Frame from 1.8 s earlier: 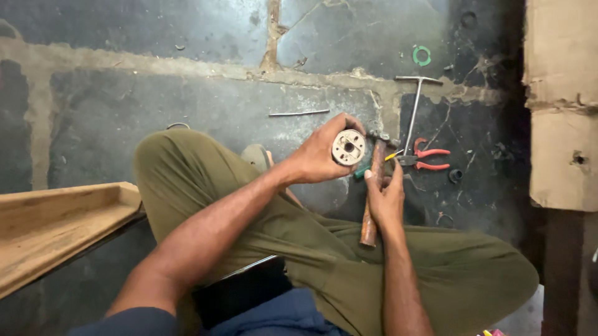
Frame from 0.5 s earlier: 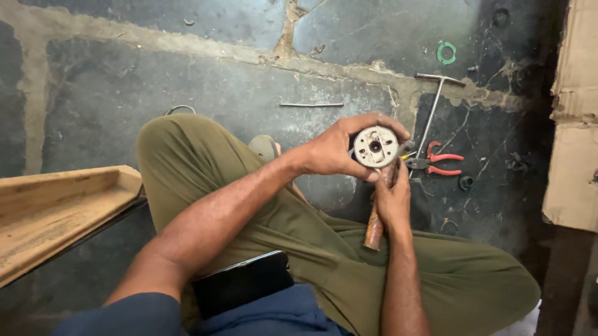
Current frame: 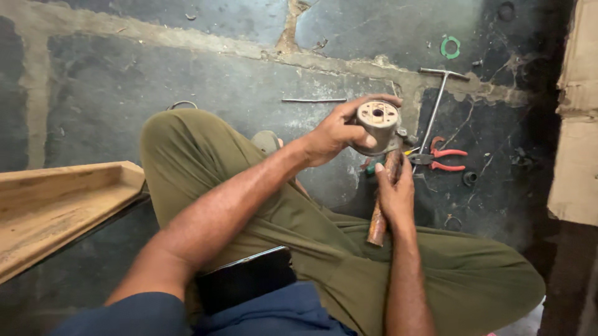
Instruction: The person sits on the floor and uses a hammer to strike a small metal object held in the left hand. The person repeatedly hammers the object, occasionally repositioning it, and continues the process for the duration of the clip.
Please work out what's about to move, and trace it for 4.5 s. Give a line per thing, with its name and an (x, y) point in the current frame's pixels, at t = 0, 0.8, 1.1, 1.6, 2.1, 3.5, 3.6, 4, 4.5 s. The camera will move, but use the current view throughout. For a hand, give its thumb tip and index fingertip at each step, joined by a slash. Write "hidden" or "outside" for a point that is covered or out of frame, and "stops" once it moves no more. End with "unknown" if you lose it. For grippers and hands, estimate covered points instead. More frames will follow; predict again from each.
cylindrical metal part with holes: (377, 126) (343, 149) (326, 151) (337, 144) (336, 151) hidden hidden hidden hidden
thin metal rod: (314, 100) (314, 100) (314, 100) (314, 100) (309, 98) (350, 137) (349, 138) (353, 137) (357, 135)
left hand: (368, 146)/(394, 103) (337, 171)/(350, 150) (321, 165)/(333, 136) (329, 167)/(342, 133) (325, 164)/(349, 134) (330, 138)/(339, 128) (330, 142)/(338, 129) (336, 140)/(341, 134) (344, 141)/(347, 132)
right hand: (379, 166)/(401, 151) (368, 167)/(397, 152) (361, 169)/(392, 153) (370, 147)/(389, 126) (325, 98)/(322, 94) (353, 148)/(351, 145) (354, 147)/(352, 145) (352, 148)/(379, 126) (367, 154)/(392, 146)

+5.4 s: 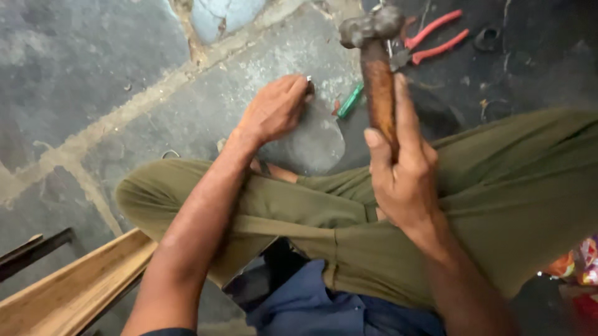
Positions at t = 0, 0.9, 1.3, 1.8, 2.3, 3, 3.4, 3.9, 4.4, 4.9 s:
wooden-handled ball-peen hammer: (384, 117) (342, 118) (365, 122) (387, 125) (358, 125) (361, 126) (336, 127) (370, 118) (353, 120) (367, 132)
right hand: (370, 129)/(404, 79) (339, 147)/(352, 98) (352, 138)/(380, 87) (375, 146)/(412, 95) (351, 148)/(376, 100) (352, 144)/(382, 95) (336, 150)/(348, 103) (363, 126)/(386, 80) (345, 137)/(368, 90) (355, 145)/(391, 94)

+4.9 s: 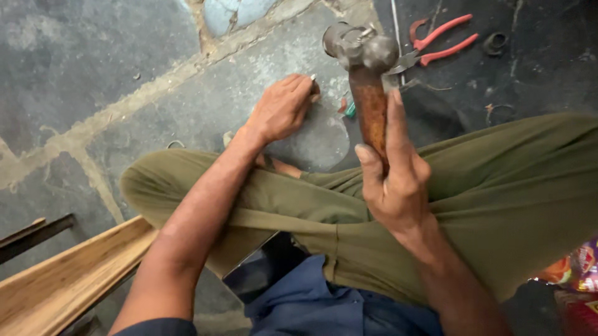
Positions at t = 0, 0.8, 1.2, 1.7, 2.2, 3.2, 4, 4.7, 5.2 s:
wooden-handled ball-peen hammer: (375, 129) (377, 117) (349, 127) (343, 122) (356, 128) (341, 119) (369, 112) (390, 103) (375, 106)
right hand: (360, 142)/(399, 93) (365, 126)/(394, 80) (342, 145)/(364, 96) (338, 145)/(350, 96) (347, 148)/(375, 101) (337, 137)/(347, 86) (360, 124)/(387, 77) (378, 124)/(418, 66) (366, 123)/(391, 74)

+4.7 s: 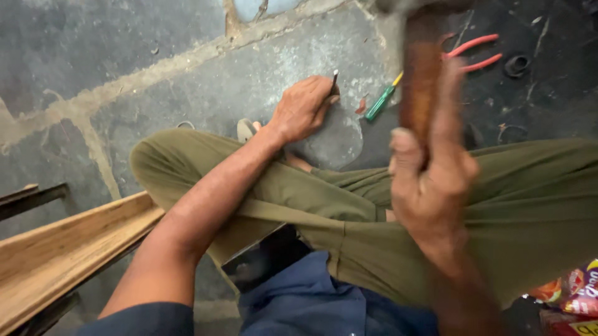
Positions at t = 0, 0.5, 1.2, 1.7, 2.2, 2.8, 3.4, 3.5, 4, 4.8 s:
wooden-handled ball-peen hammer: (419, 107) (400, 110) (375, 124) (394, 137) (400, 120) (384, 120) (372, 119) (382, 124) (394, 119) (371, 119)
right hand: (403, 127)/(453, 74) (388, 125)/(421, 80) (366, 140)/(389, 94) (377, 147)/(417, 104) (384, 133)/(421, 89) (372, 138)/(404, 94) (386, 131)/(421, 77) (378, 129)/(401, 83) (384, 131)/(417, 84) (361, 125)/(383, 77)

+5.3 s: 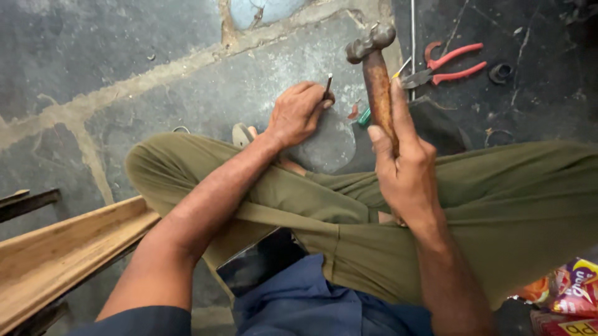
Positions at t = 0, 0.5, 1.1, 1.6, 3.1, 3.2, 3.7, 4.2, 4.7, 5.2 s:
wooden-handled ball-peen hammer: (383, 117) (396, 107) (374, 125) (403, 120) (403, 113) (405, 115) (400, 120) (393, 128) (389, 124) (387, 127)
thin metal rod: (327, 89) (331, 92) (329, 94) (328, 89) (327, 85) (326, 84) (300, 64) (324, 73) (311, 79) (317, 83)
left hand: (329, 105)/(327, 99) (329, 108)/(328, 102) (328, 109)/(328, 101) (327, 105)/(327, 99) (328, 96)/(328, 91) (328, 95)/(328, 87) (311, 69)/(310, 64) (328, 84)/(325, 78) (319, 85)/(319, 81) (300, 109)/(310, 78)
right hand: (372, 126)/(400, 78) (376, 128)/(408, 72) (367, 129)/(389, 81) (394, 120)/(422, 79) (393, 119)/(424, 77) (398, 115)/(430, 75) (393, 116)/(418, 79) (387, 118)/(409, 81) (382, 115)/(406, 82) (388, 107)/(400, 80)

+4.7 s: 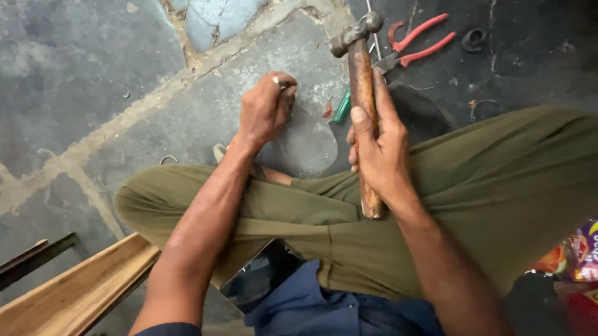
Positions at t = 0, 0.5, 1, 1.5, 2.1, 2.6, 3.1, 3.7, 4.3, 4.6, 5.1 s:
cylindrical metal part with holes: (290, 105) (287, 104) (283, 105) (277, 104) (285, 77) (281, 82) (281, 82) (285, 84) (292, 88) (299, 94) (307, 90)
wooden-handled ball-peen hammer: (364, 117) (365, 119) (364, 122) (351, 92) (390, 68) (379, 73) (368, 73) (363, 80) stops
thin metal rod: (281, 85) (290, 86) (280, 85) (266, 82) (274, 58) (267, 44) (259, 55) (344, 95) (382, 67) (384, 69) (366, 85)
left hand: (291, 89)/(289, 85) (280, 115)/(282, 84) (293, 121)/(275, 96) (290, 117)/(269, 91) (275, 70)/(275, 76) (271, 44)/(280, 57) (263, 53)/(273, 60) (291, 110)/(283, 59) (313, 103)/(284, 63) (316, 106)/(290, 74) (312, 113)/(303, 76)
right hand: (354, 110)/(374, 70) (360, 99)/(370, 68) (358, 101)/(370, 68) (340, 104)/(366, 52) (379, 102)/(398, 45) (364, 108)/(390, 50) (338, 109)/(362, 56) (343, 87)/(340, 76) (374, 78)/(371, 73) (375, 79)/(373, 75) (351, 92)/(352, 86)

